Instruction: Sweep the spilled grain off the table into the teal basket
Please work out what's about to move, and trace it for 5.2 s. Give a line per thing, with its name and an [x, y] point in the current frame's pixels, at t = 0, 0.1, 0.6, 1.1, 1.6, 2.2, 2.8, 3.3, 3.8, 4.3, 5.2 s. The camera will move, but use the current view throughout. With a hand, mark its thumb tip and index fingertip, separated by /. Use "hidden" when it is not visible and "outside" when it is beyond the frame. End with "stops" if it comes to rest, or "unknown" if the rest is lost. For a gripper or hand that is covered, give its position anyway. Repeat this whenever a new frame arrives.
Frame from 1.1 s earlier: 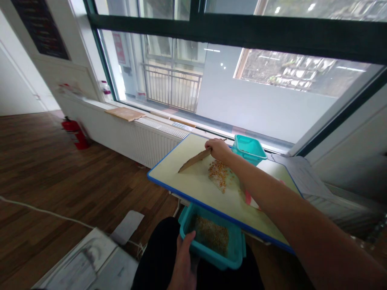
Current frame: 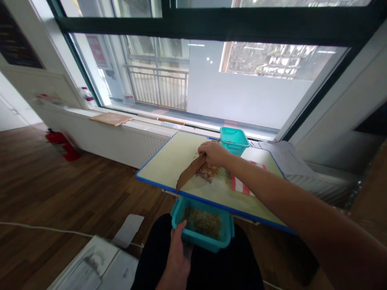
brown cardboard piece: [195, 168] [195, 169] [199, 174] [194, 161] [176, 143] [190, 161] [197, 172] [204, 177] [209, 184] [212, 191] [206, 192]
teal basket with grain: [203, 224] [203, 223] [204, 218] [203, 217] [198, 215] [192, 216] [198, 221] [200, 222] [202, 223] [209, 225] [217, 224]
spilled grain: [208, 172] [209, 172] [211, 177] [209, 173] [209, 173] [209, 173] [214, 175] [219, 177] [222, 180] [225, 187] [222, 187]
left hand: [186, 221]/[184, 220] [187, 219]/[185, 218] [188, 213]/[184, 212] [187, 213]/[183, 213] [181, 209]/[178, 208] [177, 212]/[173, 212] [181, 215]/[177, 215] [184, 216]/[178, 215] [187, 219]/[180, 218] [194, 221]/[187, 219] [202, 218]/[193, 218]
right hand: [206, 156]/[201, 158] [207, 157]/[201, 158] [210, 162]/[206, 164] [208, 149]/[199, 151] [188, 140]/[182, 140] [203, 151]/[195, 152] [212, 161]/[205, 161] [217, 164]/[211, 167] [222, 169]/[216, 172] [226, 174]/[219, 176] [225, 174]/[216, 176]

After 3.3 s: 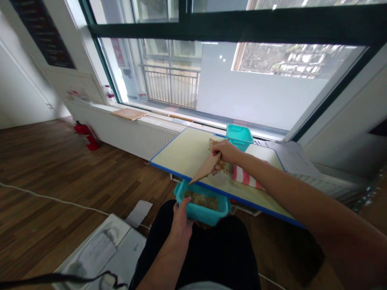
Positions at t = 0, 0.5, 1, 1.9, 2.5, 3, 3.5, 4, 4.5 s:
brown cardboard piece: [208, 166] [212, 172] [214, 177] [209, 177] [213, 152] [223, 158] [221, 164] [221, 166] [219, 172]
teal basket with grain: [202, 203] [204, 204] [210, 206] [216, 206] [208, 205] stops
spilled grain: [221, 166] [224, 169] [225, 174] [223, 173] [220, 174] [220, 174] [215, 178] [217, 180] [213, 183]
left hand: [189, 196]/[184, 197] [191, 199]/[185, 199] [197, 201]/[191, 200] [204, 199]/[196, 200] [198, 200]/[189, 200] stops
right hand: [221, 155]/[214, 157] [224, 160]/[219, 162] [228, 164]/[221, 165] [226, 163]/[218, 164] [232, 152]/[228, 148] [233, 158]/[236, 154] [229, 163]/[231, 160] [228, 165]/[231, 162] [228, 173]/[231, 167]

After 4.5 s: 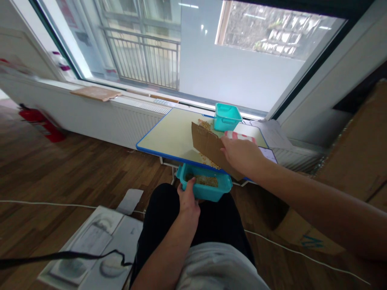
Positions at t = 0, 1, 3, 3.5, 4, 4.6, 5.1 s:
brown cardboard piece: [213, 149] [187, 146] [240, 115] [228, 113] [220, 139] [222, 144] [222, 143]
spilled grain: [207, 160] [204, 156] [213, 145] [213, 145] [213, 145] [208, 155] [211, 153]
right hand: [223, 149]/[224, 144] [202, 140]/[194, 139] [245, 134]/[247, 126] [254, 126]/[246, 108] [236, 136]/[227, 126] [238, 150]/[236, 145] [239, 154]/[236, 151]

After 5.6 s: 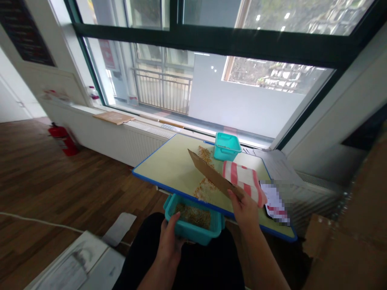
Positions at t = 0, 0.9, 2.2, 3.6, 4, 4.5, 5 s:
brown cardboard piece: [214, 176] [209, 182] [174, 172] [201, 202] [201, 205] [187, 167] [190, 177]
teal basket with grain: [194, 220] [192, 218] [184, 210] [206, 219] [207, 219] [204, 219] [199, 220]
spilled grain: [206, 185] [201, 187] [204, 179] [207, 162] [207, 163] [211, 184] [207, 180]
left hand: [178, 211]/[174, 212] [178, 211]/[174, 211] [172, 206]/[165, 206] [192, 212]/[186, 209] [194, 214]/[188, 209] [193, 214]/[185, 212] [187, 216]/[180, 214]
right hand: [230, 191]/[228, 184] [221, 202]/[222, 193] [187, 157]/[189, 155] [216, 175]/[217, 172] [217, 177]/[217, 174] [215, 168]/[214, 162] [210, 170]/[208, 168]

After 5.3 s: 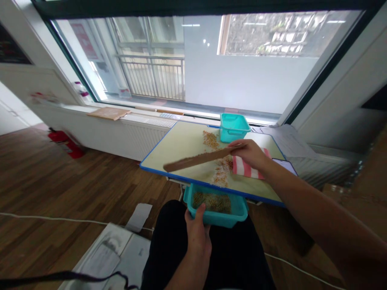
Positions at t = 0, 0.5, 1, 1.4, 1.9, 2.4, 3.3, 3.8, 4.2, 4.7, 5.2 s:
brown cardboard piece: [203, 159] [238, 172] [225, 172] [220, 176] [223, 181] [224, 176] [197, 176] [224, 193] [234, 174] [238, 178] [225, 185]
teal basket with grain: [215, 205] [212, 205] [211, 204] [212, 204] [212, 204] [213, 203] [210, 203] [209, 206] [208, 202] [208, 202] [218, 207]
spilled grain: [221, 165] [221, 165] [226, 155] [222, 156] [221, 157] [219, 153] [218, 151] stops
left hand: [202, 203]/[194, 201] [202, 203]/[193, 201] [198, 203]/[191, 200] [199, 202]/[192, 200] [200, 203]/[193, 201] [200, 202]/[193, 200] [198, 201]/[190, 199] [193, 202]/[188, 199] [195, 201]/[189, 198] [196, 202]/[190, 200] [207, 204]/[200, 202]
right hand: [231, 154]/[228, 149] [270, 190]/[263, 181] [254, 191]/[245, 181] [249, 196]/[242, 186] [249, 205]/[241, 193] [249, 196]/[242, 187] [230, 185]/[220, 179] [251, 179]/[249, 182] [261, 175]/[259, 172] [262, 203]/[258, 192] [255, 216]/[250, 201]

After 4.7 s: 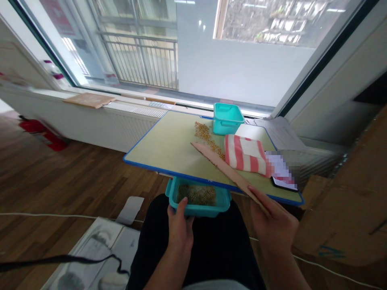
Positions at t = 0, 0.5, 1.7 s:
brown cardboard piece: [229, 172] [215, 180] [141, 144]
teal basket with grain: [198, 197] [208, 201] [147, 185]
left hand: [185, 198]/[178, 195] [196, 200]/[189, 197] [131, 189]/[130, 189]
right hand: [252, 199]/[249, 187] [245, 213]/[240, 198] [173, 142]/[163, 139]

